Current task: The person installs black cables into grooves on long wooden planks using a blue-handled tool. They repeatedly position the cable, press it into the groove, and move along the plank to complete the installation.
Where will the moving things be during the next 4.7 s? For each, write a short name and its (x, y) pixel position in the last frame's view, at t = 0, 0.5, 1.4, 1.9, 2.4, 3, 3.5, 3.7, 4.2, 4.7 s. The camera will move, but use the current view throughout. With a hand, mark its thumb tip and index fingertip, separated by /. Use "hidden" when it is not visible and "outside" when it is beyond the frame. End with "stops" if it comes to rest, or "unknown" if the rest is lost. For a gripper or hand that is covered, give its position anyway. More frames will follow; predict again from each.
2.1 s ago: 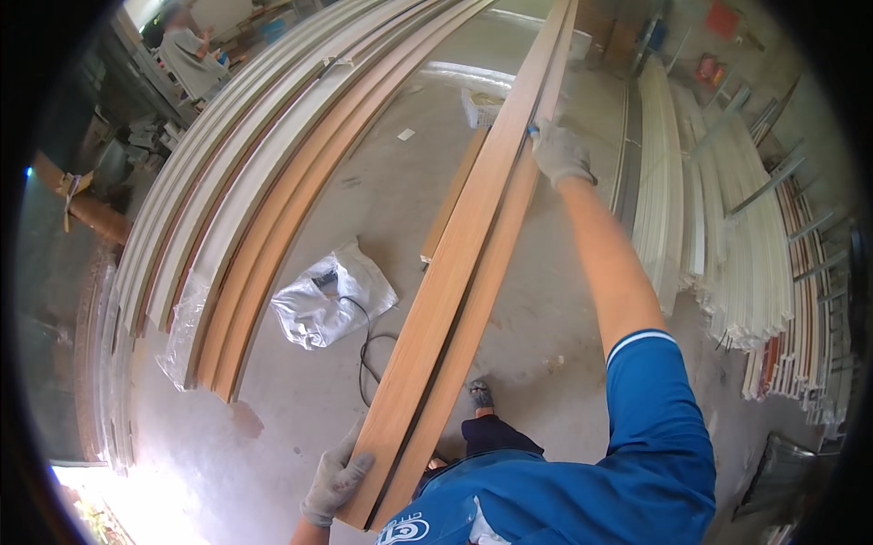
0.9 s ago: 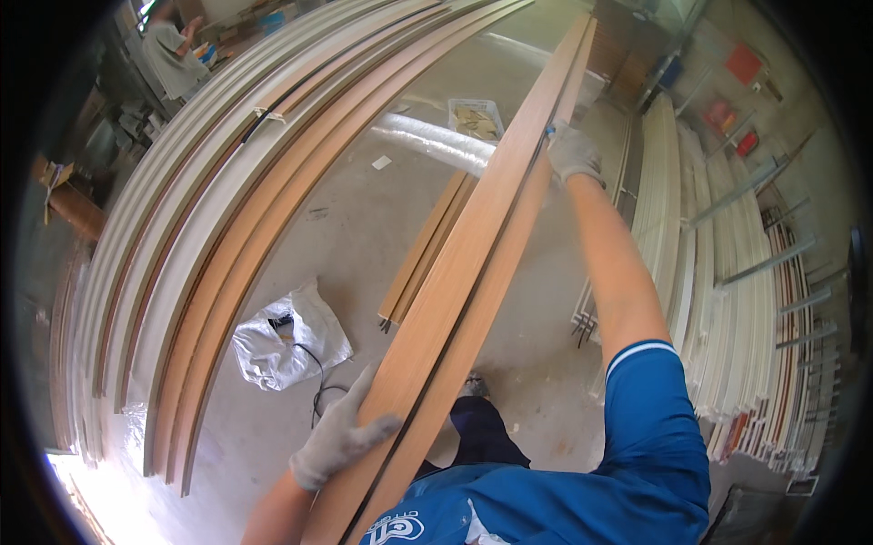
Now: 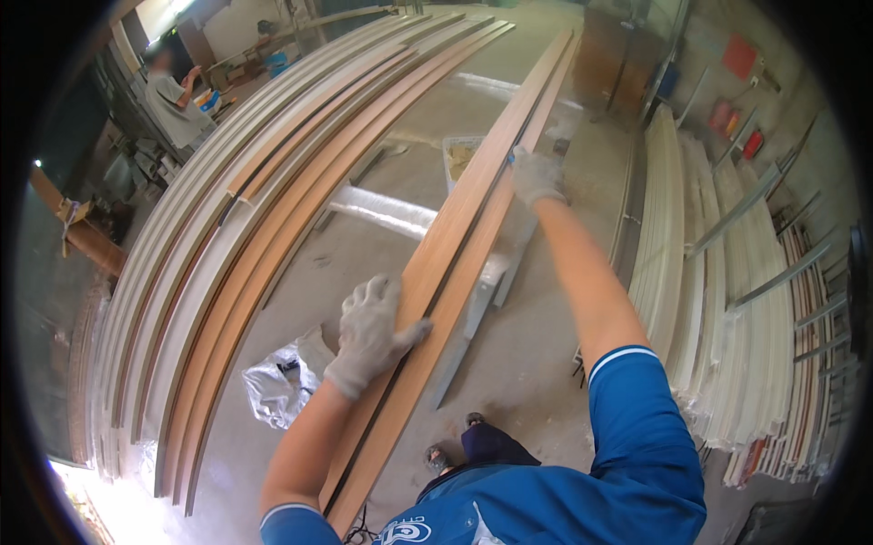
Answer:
blue utility knife: (511, 158) (532, 117) (554, 73) (559, 71) (566, 53) (573, 43) (591, 56) (598, 61) (578, 38) (542, 175)
left hand: (427, 326)/(392, 280) (528, 135)/(491, 125) (522, 145)/(492, 132) (548, 94)/(523, 86) (554, 79)/(528, 73) (559, 76)/(531, 74) (561, 80)/(534, 82) (563, 79)/(542, 73) (569, 80)/(545, 64) (552, 199)/(543, 200)
right hand: (518, 164)/(521, 161) (539, 119)/(540, 119) (559, 74)/(560, 75) (563, 73)/(566, 74) (570, 54)/(571, 55) (575, 44)/(577, 43) (584, 43)/(582, 46) (593, 53)/(592, 56) (568, 32)/(562, 28) (545, 155)/(532, 159)

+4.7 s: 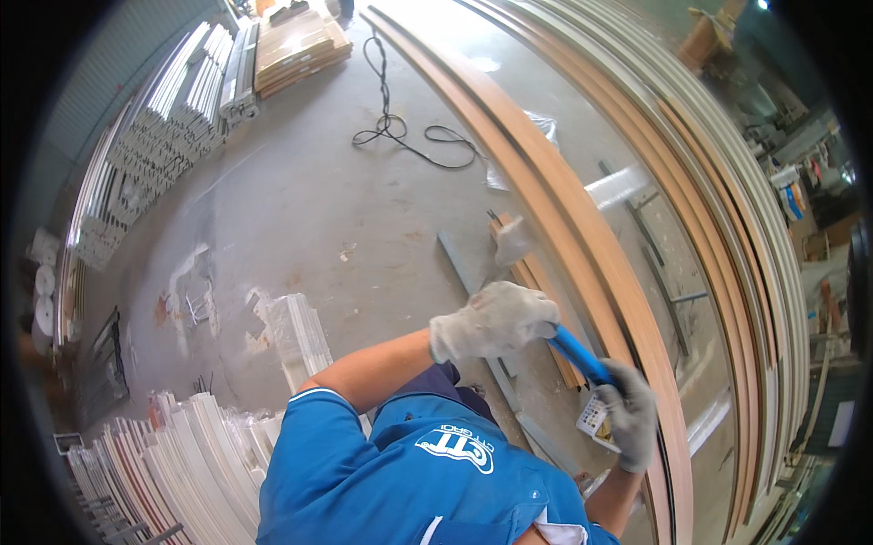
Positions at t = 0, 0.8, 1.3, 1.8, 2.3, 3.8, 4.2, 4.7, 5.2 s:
blue utility knife: (580, 356) (387, 129) (379, 92) (365, 64) (345, 55) (362, 61) (374, 48) (408, 124) (366, 22)
long black cable: (390, 128) (390, 128) (390, 128) (390, 128) (390, 128) (414, 110) (404, 129) (383, 106) (378, 83)
left hand: (546, 338)/(552, 326) (357, 113)/(370, 109) (365, 85)/(377, 86) (375, 42)/(381, 44) (347, 42)/(362, 49) (375, 43)/(379, 40) (368, 47)/(367, 54) (334, 3)/(339, 6) outside
right hand: (600, 391)/(605, 367) (394, 130)/(392, 142) (384, 96)/(383, 106) (365, 67)/(361, 73) (346, 54)/(342, 66) (355, 64)/(358, 71) (369, 55)/(378, 48) (407, 123)/(414, 125) (346, 28)/(353, 33)

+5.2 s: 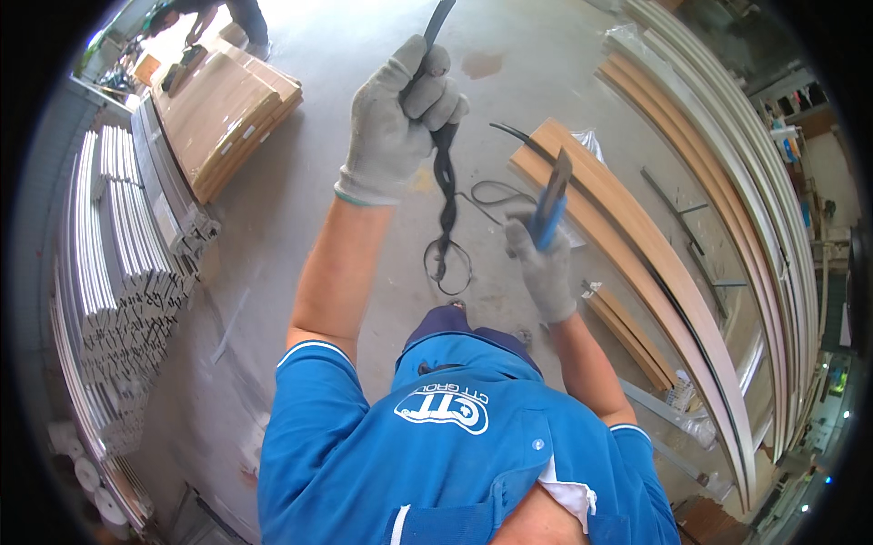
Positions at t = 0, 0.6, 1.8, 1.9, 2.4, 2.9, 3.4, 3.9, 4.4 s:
blue utility knife: (551, 207) (544, 120) (665, 40) (673, 44) (712, 62) (781, 348) (745, 412) (775, 408) (749, 371)
long black cable: (445, 191) (488, 195) (422, 232) (410, 228) (356, 182) (557, 128) (602, 187) (513, 196) (539, 200)
long grooved wooden plank: (716, 198) (716, 198) (716, 198) (716, 198) (716, 198) (716, 198) (716, 198) (716, 198) (749, 291)
left hand: (405, 37)/(435, 70) (476, 203)/(490, 200) (198, 187)/(199, 185) (189, 167)/(192, 160) unknown
right hand: (507, 223)/(508, 218) (508, 151)/(502, 164) (626, 49)/(607, 49) (523, 9)/(512, 14) (709, 77)/(676, 59) (780, 359)/(768, 350) (757, 418)/(758, 403) (782, 406)/(780, 401) (760, 363)/(754, 365)

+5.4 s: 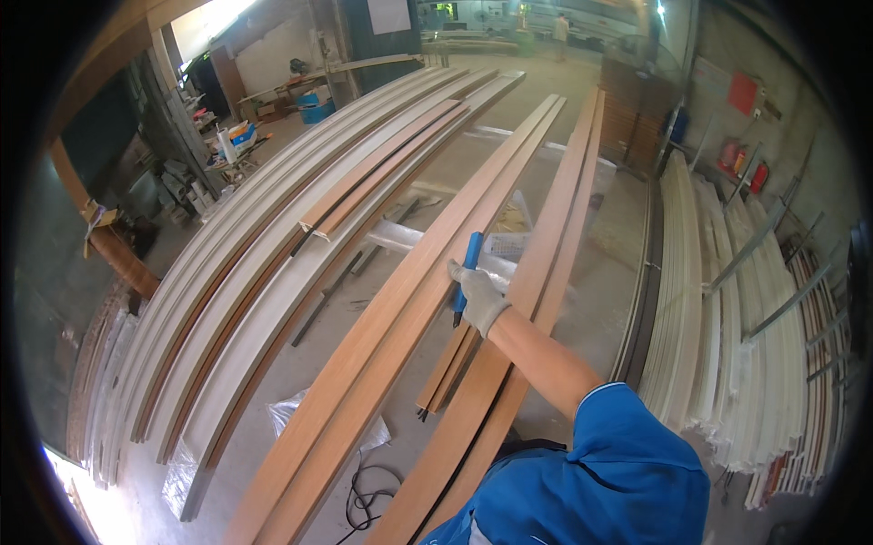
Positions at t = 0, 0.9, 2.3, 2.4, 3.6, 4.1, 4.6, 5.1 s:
blue utility knife: (467, 274) (555, 283) (574, 270) (580, 271) (680, 213) (675, 160) (628, 110) (619, 92)
long black cable: (362, 497) hidden (294, 484) (302, 467) (564, 116) (620, 83) (611, 99) (598, 101)
long grooved wooden plank: (430, 272) (516, 290) (546, 159) stops
left hand: (117, 434)/(124, 433) (223, 458)/(226, 454) (137, 445)/(155, 432) (154, 410)/(173, 397) (573, 89)/(575, 96) (621, 84)/(619, 86) (617, 96)/(614, 95) (603, 97)/(599, 97)
right hand: (449, 257)/(444, 270) (537, 271)/(531, 279) (583, 258)/(571, 245) (588, 257)/(571, 249) (683, 204)/(676, 207) (675, 152)/(670, 157) (630, 95)/(621, 102) (613, 86)/(612, 88)

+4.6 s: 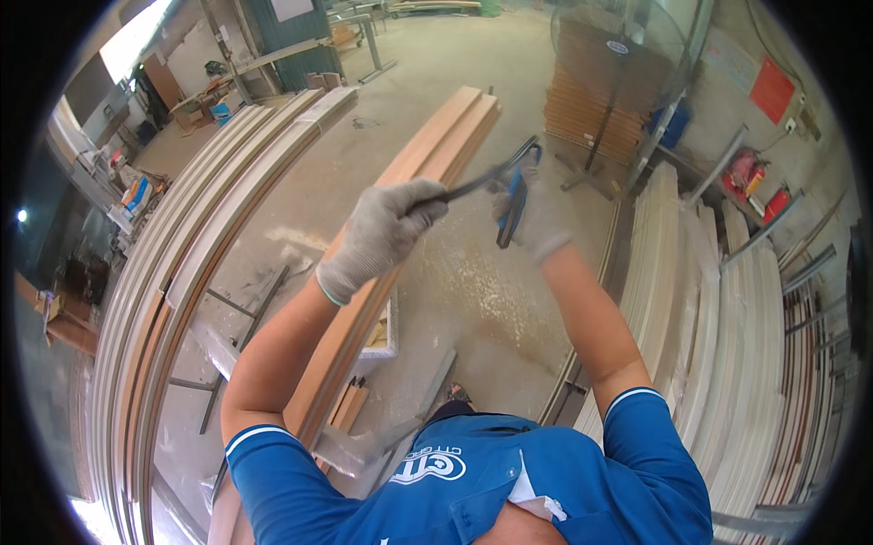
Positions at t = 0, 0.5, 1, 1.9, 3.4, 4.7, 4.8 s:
blue utility knife: (516, 202) (520, 124) (503, 92) (494, 93) (495, 97) (489, 104) (485, 110)
long black cable: (443, 199) (430, 183) (418, 185) (414, 168) (419, 164) (419, 206) (421, 207)
left hand: (439, 209)/(440, 198) (434, 182)/(428, 179) (462, 138)/(454, 139) (480, 108)/(462, 98) (431, 159)/(417, 151) (415, 219)/(408, 225) (419, 218)/(410, 226)
right hand: (530, 153)/(501, 173) (502, 109)/(503, 113) (485, 92)/(488, 96) (479, 91)/(480, 97) (479, 93)/(480, 98) (493, 102)/(494, 97) (490, 108)/(491, 103)

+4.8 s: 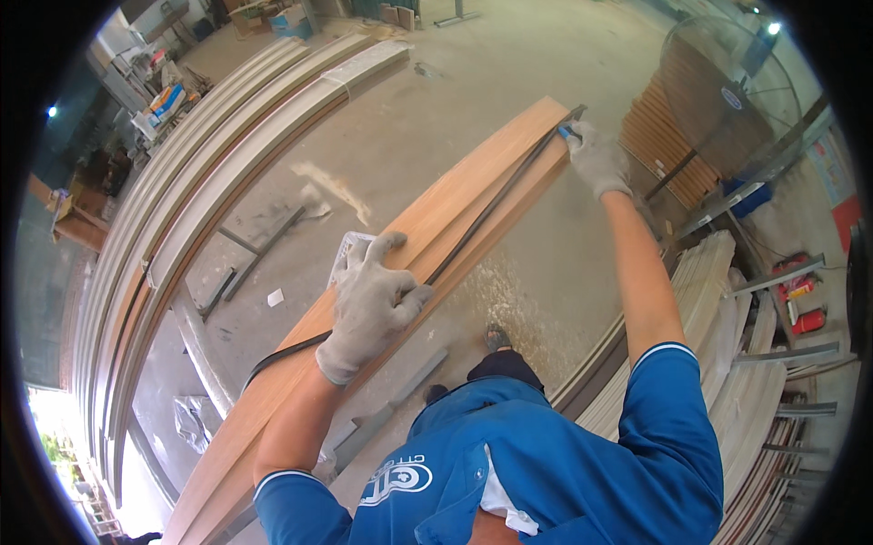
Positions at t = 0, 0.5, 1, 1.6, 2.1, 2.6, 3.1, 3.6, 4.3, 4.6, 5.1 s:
blue utility knife: (566, 134) (465, 229) (572, 125) (480, 216) (486, 205) (490, 211) (340, 366) (272, 449) (325, 389) (260, 452) (214, 519)
long black cable: (434, 277) (432, 274) (429, 275) (332, 327) (240, 476) (255, 465) (264, 465) (229, 475) (209, 523) (211, 524) (198, 525)
left hand: (426, 294)/(413, 297) (431, 287)/(418, 288) (425, 296)/(413, 297) (423, 288)/(411, 290) (243, 489)/(240, 479) (251, 480)/(244, 473) (261, 475)/(257, 467) (228, 485)/(228, 478) (204, 534)/(198, 532) (210, 531)/(203, 527) (198, 530)/(196, 522)
right hand: (573, 135)/(576, 127) (481, 235)/(485, 216) (576, 129)/(584, 126) (487, 230)/(493, 208) (487, 212)/(502, 200) (488, 217)/(505, 201) (338, 378)/(354, 359) (273, 457)/(274, 438) (319, 398)/(331, 376) (261, 465)/(268, 448) (218, 526)/(213, 514)

